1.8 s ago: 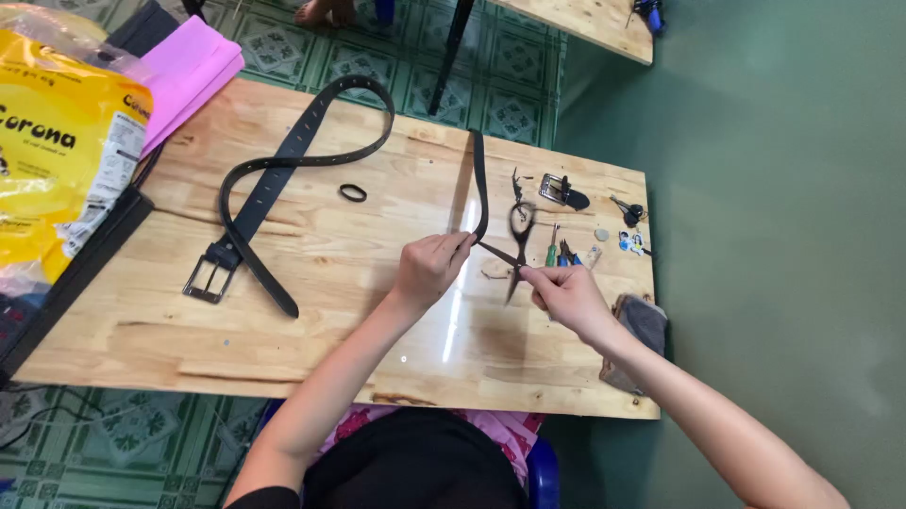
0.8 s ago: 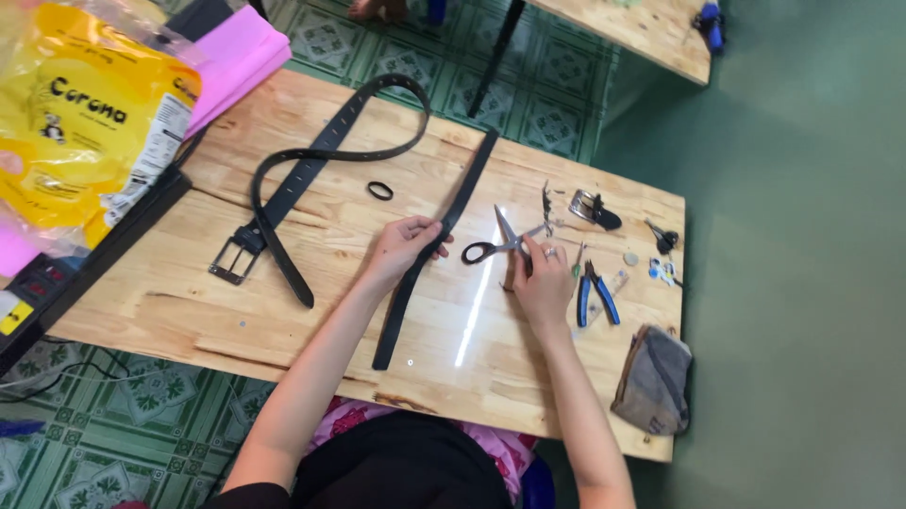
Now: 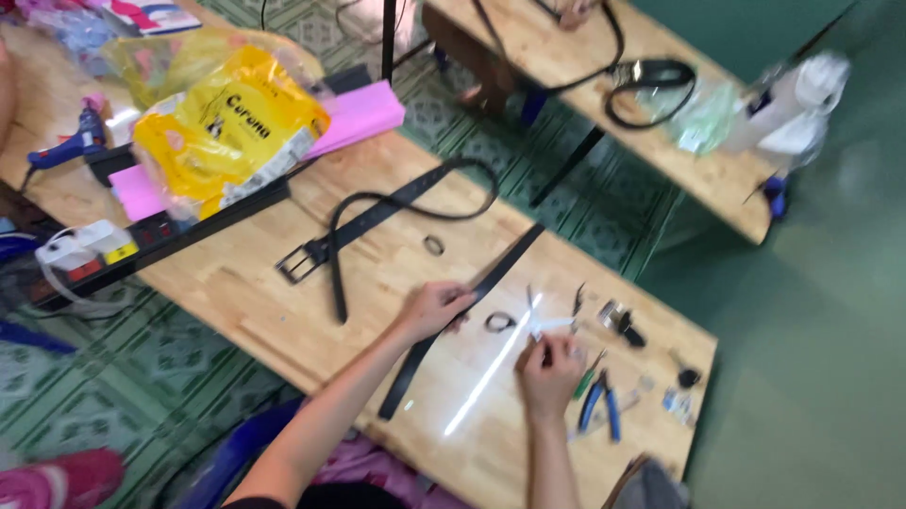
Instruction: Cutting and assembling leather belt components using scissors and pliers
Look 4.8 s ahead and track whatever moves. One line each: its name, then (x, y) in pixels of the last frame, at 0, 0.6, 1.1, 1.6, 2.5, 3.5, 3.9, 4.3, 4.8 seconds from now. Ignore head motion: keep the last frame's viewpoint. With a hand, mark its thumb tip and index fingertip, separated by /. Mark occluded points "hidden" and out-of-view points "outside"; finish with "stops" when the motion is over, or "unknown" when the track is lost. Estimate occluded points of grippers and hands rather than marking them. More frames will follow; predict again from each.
left hand: (472, 296)/(473, 303) (475, 308)/(478, 311) (474, 311)/(477, 314) (472, 313)/(474, 312) (477, 274)/(482, 267) (479, 294)/(482, 271) (471, 292)/(475, 273) (475, 287)/(475, 271) (473, 283)/(465, 278)
right hand: (544, 343)/(541, 336) (538, 345)/(534, 342) (535, 348)/(531, 345) (534, 346)/(525, 342) (509, 341)/(506, 330) (511, 343)/(509, 337) (511, 342)/(509, 338) (515, 343)/(509, 329) (496, 346)/(502, 339)

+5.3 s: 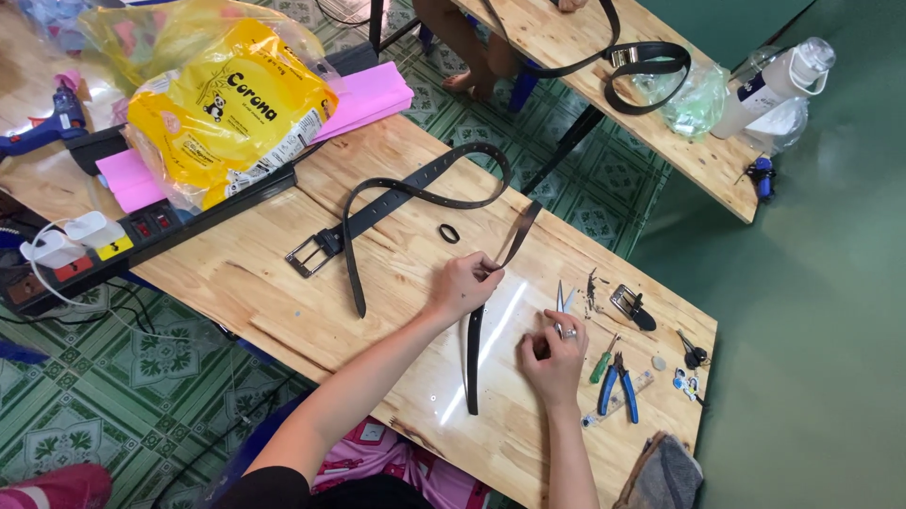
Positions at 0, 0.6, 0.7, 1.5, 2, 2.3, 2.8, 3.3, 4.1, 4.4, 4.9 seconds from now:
black leather strap without buckle: (480, 293) (482, 293) (481, 294) (510, 305) (508, 311) (507, 311) (510, 309) (506, 312) (510, 309) (511, 315) (523, 325)
left hand: (500, 273)/(498, 270) (504, 271)/(500, 268) (506, 271)/(502, 269) (525, 295)/(527, 291) (524, 312)/(527, 294) (524, 311)/(527, 294) (521, 309)/(526, 294) (517, 310)/(525, 293) (525, 305)/(527, 296) (528, 313)/(529, 308) (527, 331)/(534, 317)
right hand: (527, 335)/(539, 346) (534, 328)/(564, 318) (537, 327)/(562, 316) (545, 326)/(559, 318) (544, 326)/(556, 319) (544, 326)/(556, 319) (541, 325)/(556, 319) (540, 327)/(568, 312) (556, 331)/(576, 316) (552, 336)/(556, 327) (538, 326)/(543, 322)

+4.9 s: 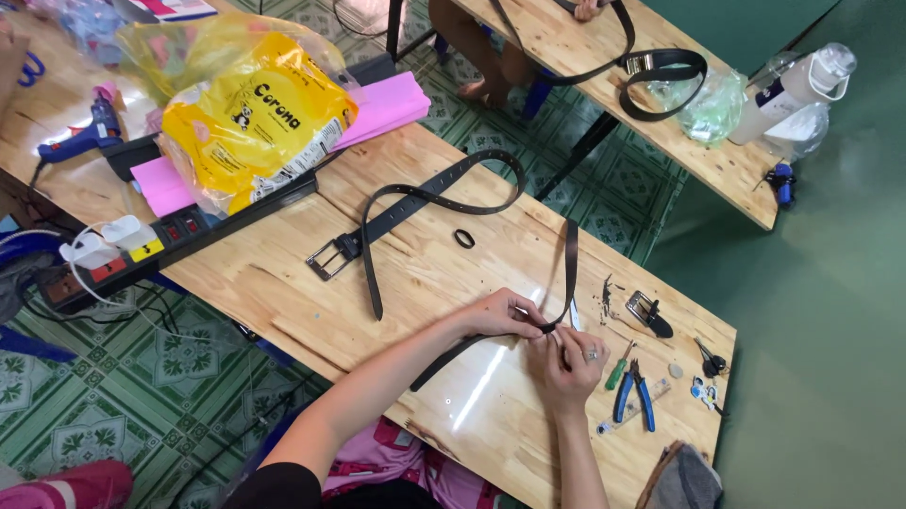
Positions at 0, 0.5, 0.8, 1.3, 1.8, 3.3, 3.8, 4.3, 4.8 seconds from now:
black leather strap without buckle: (535, 329) (533, 329) (532, 329) (533, 332) (531, 337) (530, 311) (531, 310) (525, 311) (510, 299)
left hand: (539, 336)/(546, 322) (538, 337)/(546, 322) (538, 341)/(545, 323) (539, 347)/(545, 327) (535, 352)/(542, 333) (537, 307)/(543, 295) (540, 307)/(542, 300) (542, 318)/(535, 299) (524, 287)/(531, 267)
right hand: (551, 330)/(556, 327) (547, 333)/(548, 332) (547, 334)/(548, 333) (544, 334)/(547, 336) (540, 340)/(544, 342) (552, 337)/(563, 342) (566, 335)/(562, 328) (596, 335)/(597, 330) (590, 342)/(607, 328)

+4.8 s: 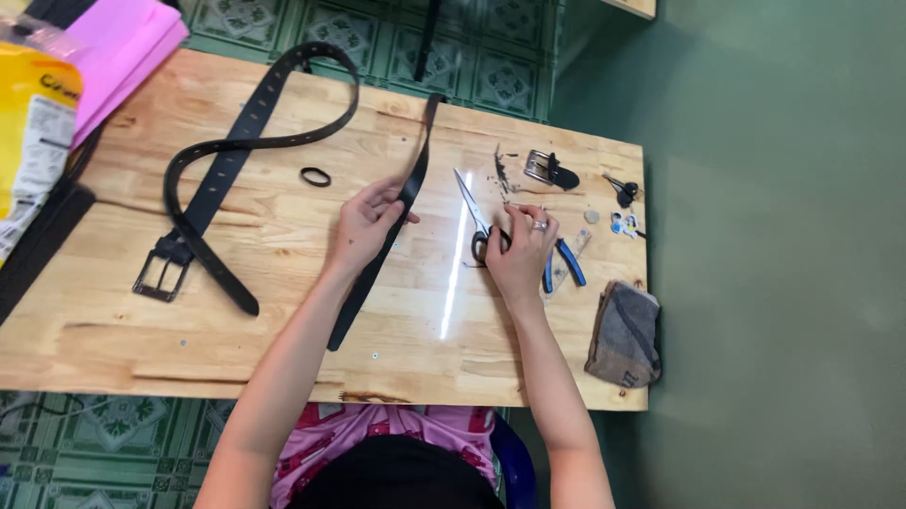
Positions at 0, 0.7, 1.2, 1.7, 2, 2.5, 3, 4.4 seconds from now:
black leather strap without buckle: (395, 223) (395, 224) (381, 223) (386, 223) (389, 224) (412, 226) stops
blue-handled cutting pliers: (559, 256) (559, 256) (553, 251) (584, 244) (481, 224) (464, 228) (460, 225) (459, 233)
left hand: (404, 204)/(402, 179) (409, 211)/(411, 221) (396, 207)/(397, 220) (402, 211)/(405, 220) (406, 215)/(407, 224) (428, 226)/(429, 221) (422, 226)/(431, 221) (423, 227)/(433, 233)
right hand: (495, 231)/(504, 210) (486, 232)/(491, 216) (545, 268)/(565, 258) (561, 272)/(596, 243) (476, 245)/(473, 201) (452, 232)/(466, 202) (442, 229)/(459, 202) (440, 234)/(453, 209)

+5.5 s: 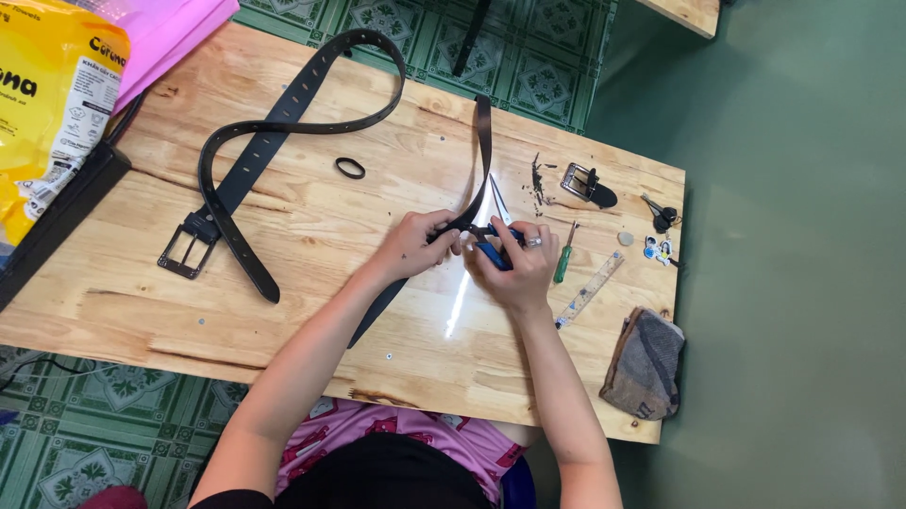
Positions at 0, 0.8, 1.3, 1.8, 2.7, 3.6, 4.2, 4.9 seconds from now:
black leather strap without buckle: (443, 232) (441, 230) (440, 230) (440, 230) (437, 229) (424, 221) (412, 219) (408, 216)
blue-handled cutting pliers: (490, 240) (484, 240) (489, 237) (489, 237) (485, 239) (489, 237) (469, 243) (464, 245)
left hand: (453, 231)/(467, 231) (452, 231)/(463, 231) (455, 230)/(464, 232) (455, 230)/(466, 231) (452, 230)/(463, 226) (440, 209)/(442, 203) (427, 199)/(432, 200) (422, 194)/(428, 197)
right hand: (472, 243)/(490, 218) (469, 238)/(487, 222) (477, 236)/(492, 214) (473, 236)/(492, 215) (470, 238)/(490, 219) (472, 241)/(489, 220) (464, 250)/(474, 229) (511, 252)/(514, 218)

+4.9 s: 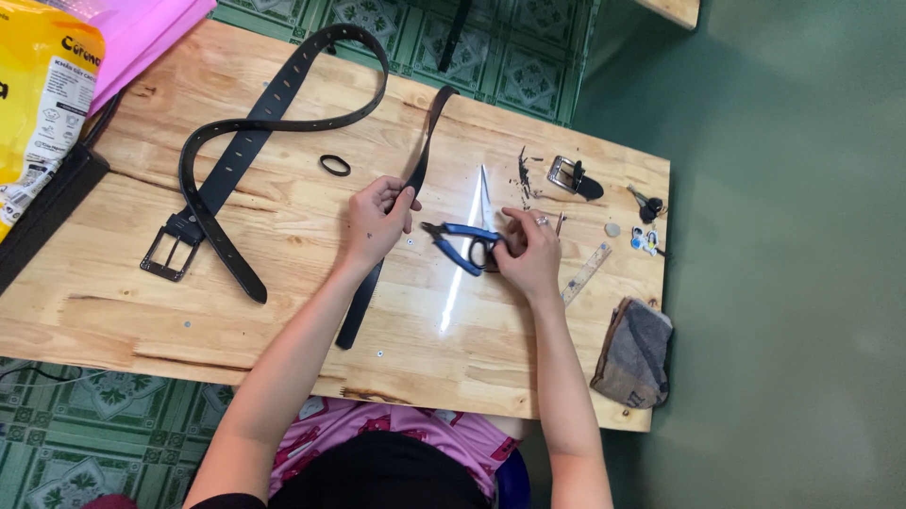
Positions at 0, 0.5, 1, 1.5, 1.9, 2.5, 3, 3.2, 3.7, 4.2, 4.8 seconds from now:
black leather strap without buckle: (396, 212) (394, 211) (387, 213) (390, 208) (393, 208) (393, 208) (394, 208) (392, 209) (427, 231) (414, 222) (417, 217)
black-handled scissors: (487, 219) (487, 219) (487, 219) (487, 219) (487, 219) (487, 219) (512, 220) (499, 225) (493, 230) (483, 225) (473, 238)
blue-handled cutting pliers: (453, 240) (441, 232) (437, 232) (557, 192) (578, 212) (568, 207) (561, 210) stops
left hand: (410, 190)/(416, 193) (404, 188)/(409, 191) (395, 182)/(401, 186) (393, 181)/(397, 181) (397, 180)/(402, 183) (397, 181)/(402, 184) (399, 183)/(402, 184) (412, 194)/(408, 184) (463, 248)/(438, 217) (446, 228)/(420, 208) (424, 201)/(435, 202)
right hand: (500, 247)/(503, 212) (511, 238)/(511, 209) (437, 261)/(452, 211) (539, 214)/(580, 192) (570, 221)/(601, 202) (555, 228)/(588, 206) (492, 238)/(513, 215) (492, 236)/(499, 211) (487, 233)/(490, 216) (494, 239)/(516, 205) (480, 241)/(477, 230)

